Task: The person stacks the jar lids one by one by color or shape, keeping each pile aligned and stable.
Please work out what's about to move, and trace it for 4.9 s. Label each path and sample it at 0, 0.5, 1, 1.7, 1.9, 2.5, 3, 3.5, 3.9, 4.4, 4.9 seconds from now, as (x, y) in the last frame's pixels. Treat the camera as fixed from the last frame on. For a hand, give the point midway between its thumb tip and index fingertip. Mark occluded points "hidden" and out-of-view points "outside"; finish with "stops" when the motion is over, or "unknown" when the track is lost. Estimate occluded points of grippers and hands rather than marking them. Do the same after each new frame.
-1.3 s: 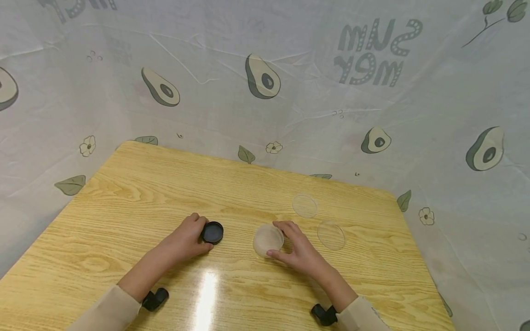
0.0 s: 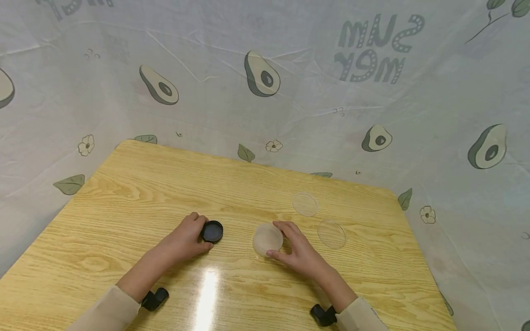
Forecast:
larger clear round lid: (332, 234) (332, 234) (332, 234) (333, 235) (332, 235) (330, 235) (329, 237) (330, 248) (331, 252) stops
right hand: (275, 237) (291, 230) (325, 223) (340, 232) (338, 233) (336, 234) (336, 238) (336, 248) (337, 253) stops

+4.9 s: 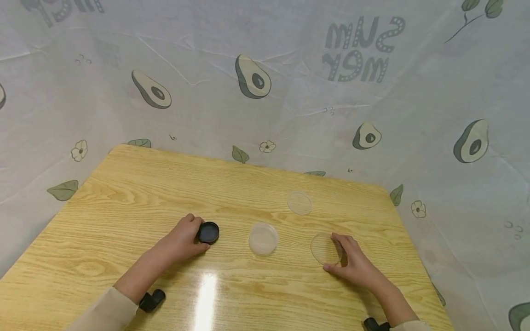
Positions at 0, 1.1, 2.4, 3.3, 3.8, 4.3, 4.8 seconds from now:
smaller translucent round lid: (300, 203) (300, 203) (300, 203) (320, 219) (328, 236) (329, 244) (329, 246)
right hand: (332, 249) (315, 209) (306, 202) (326, 218) (334, 236) (335, 245) (334, 247)

